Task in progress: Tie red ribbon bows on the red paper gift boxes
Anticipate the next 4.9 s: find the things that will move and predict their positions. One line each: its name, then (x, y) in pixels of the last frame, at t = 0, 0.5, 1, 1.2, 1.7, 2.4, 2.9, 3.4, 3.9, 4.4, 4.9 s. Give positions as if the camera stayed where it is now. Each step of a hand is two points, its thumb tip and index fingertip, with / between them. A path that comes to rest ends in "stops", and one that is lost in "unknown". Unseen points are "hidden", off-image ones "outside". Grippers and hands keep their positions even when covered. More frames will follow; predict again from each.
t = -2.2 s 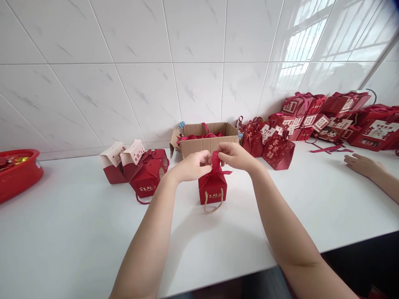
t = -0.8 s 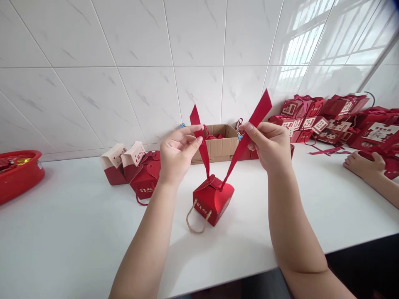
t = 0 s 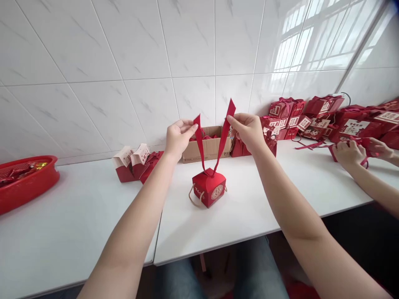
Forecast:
small red gift box with rope handles: (209, 188) (206, 194) (204, 196) (205, 196) (205, 196) (206, 200) (206, 199) (203, 196) (204, 194) stops
red satin ribbon: (215, 168) (213, 173) (211, 172) (210, 171) (209, 169) (204, 148) (203, 146) (208, 150) (203, 147) (204, 147) (208, 156)
left hand: (199, 125)/(195, 122) (193, 126)/(187, 126) (183, 125)/(179, 127) (182, 122)/(178, 123) (187, 119)/(182, 121) (202, 119)/(199, 119) (200, 118)/(201, 119) (196, 138)/(196, 140) (201, 129)/(201, 130) (206, 126)/(203, 129) (187, 137)/(187, 140)
right hand: (226, 118)/(228, 125) (224, 113)/(228, 116) (219, 119)/(222, 124) (217, 120)/(220, 124) (215, 118)/(217, 124) (199, 123)/(202, 129) (198, 123)/(198, 129) (205, 131)/(207, 134) (198, 127)/(196, 132) (206, 130)/(199, 131) (236, 156)/(228, 157)

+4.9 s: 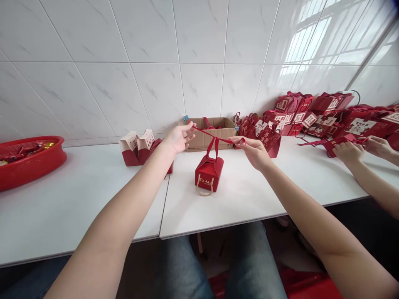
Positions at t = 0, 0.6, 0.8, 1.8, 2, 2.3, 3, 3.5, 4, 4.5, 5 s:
red satin ribbon: (214, 140) (216, 161) (217, 163) (213, 166) stops
left hand: (193, 122)/(193, 126) (173, 151)/(172, 152) (173, 154)/(172, 155) (186, 161)/(182, 153) (209, 166)/(204, 163) (209, 167)/(204, 165) (209, 168)/(203, 164) (201, 160)/(196, 174) (203, 165)/(197, 173) (201, 164)/(195, 171) (202, 164)/(202, 169)
right hand: (241, 142)/(233, 144) (269, 165)/(263, 167) (269, 170)/(264, 172) (255, 153)/(254, 149) (224, 166)/(217, 152) (218, 173)/(211, 158) (216, 173)/(212, 162) (223, 171)/(231, 177) (225, 161)/(236, 166) (224, 167)/(232, 170) (228, 163)/(226, 167)

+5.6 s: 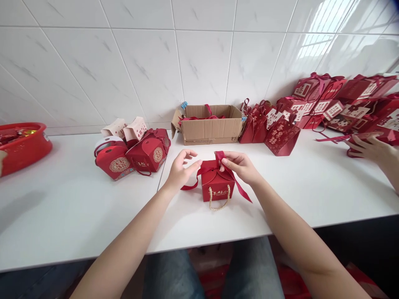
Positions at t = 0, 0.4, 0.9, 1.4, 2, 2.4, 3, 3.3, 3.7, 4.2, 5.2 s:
small red gift box with rope handles: (218, 182) (218, 182) (218, 182) (219, 184) (214, 185) (212, 186) stops
red satin ribbon: (219, 164) (219, 164) (219, 162) (219, 166) (217, 166) (215, 169) stops
left hand: (202, 160)/(199, 158) (224, 154)/(220, 156) (213, 150)/(209, 152) (205, 168)/(197, 176) (211, 147)/(208, 143) (209, 160)/(209, 166) (207, 161)/(207, 164) (212, 167)/(209, 165) (212, 168)/(209, 165) (209, 167)/(208, 160) (208, 171)/(209, 172)
right hand: (222, 161)/(215, 159) (223, 161)/(226, 158) (220, 160)/(218, 162) (219, 163)/(217, 166) (214, 162)/(213, 169) (212, 164)/(212, 163) (212, 166)/(211, 168) (213, 164)/(213, 169) (212, 167)/(212, 171) stops

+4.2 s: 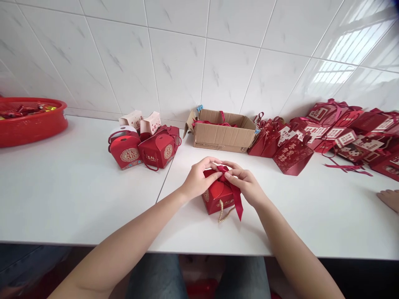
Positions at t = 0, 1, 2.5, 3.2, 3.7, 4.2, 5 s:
red satin ribbon: (225, 177) (226, 178) (222, 192) (223, 190) (224, 193) (222, 191) (222, 189)
left hand: (220, 173)/(220, 165) (219, 176)/(219, 177) (217, 179)/(219, 181) (215, 184)/(221, 178) (216, 181)/(222, 181) (213, 181)/(221, 179) (217, 186)/(220, 186)
right hand: (225, 173)/(222, 181) (225, 171)/(221, 178) (230, 185)/(219, 186) (232, 185)/(224, 180) (232, 185)/(222, 188) (235, 184)/(224, 186) (236, 184)/(227, 183)

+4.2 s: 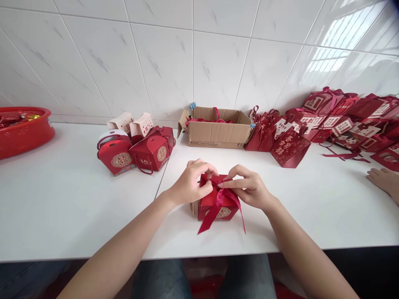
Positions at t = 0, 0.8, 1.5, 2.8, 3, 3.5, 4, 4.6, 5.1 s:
left hand: (208, 181)/(216, 179) (213, 186)/(216, 186) (218, 190)/(213, 190) (209, 175)/(210, 177) (210, 177)/(212, 176) (210, 178)/(211, 182) (212, 177)/(213, 181) (210, 182)/(218, 183) (211, 177)/(218, 178)
right hand: (231, 183)/(219, 186) (232, 183)/(223, 183) (233, 182)/(223, 185) (235, 185)/(216, 191) stops

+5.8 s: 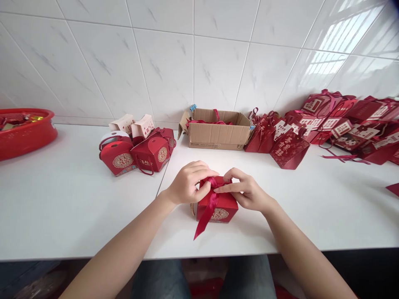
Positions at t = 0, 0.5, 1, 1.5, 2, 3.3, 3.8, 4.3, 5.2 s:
red satin ribbon: (214, 191) (214, 191) (215, 188) (217, 188) (216, 188) (217, 182) (217, 182) (217, 181) (220, 183)
left hand: (209, 181)/(219, 181) (211, 176)/(213, 181) (209, 177)/(214, 179) (208, 179)/(217, 175) (209, 178)/(217, 177) (212, 172)/(214, 171) (209, 172)/(216, 169) (212, 170)/(215, 169) (221, 191)/(225, 178)
right hand: (232, 187)/(215, 193) (231, 187)/(216, 195) (230, 185)/(218, 175) (231, 182)/(222, 172) (230, 185)/(220, 184) (235, 177)/(228, 175) (231, 178)/(229, 176) (227, 178)/(229, 177) (230, 176)/(234, 177)

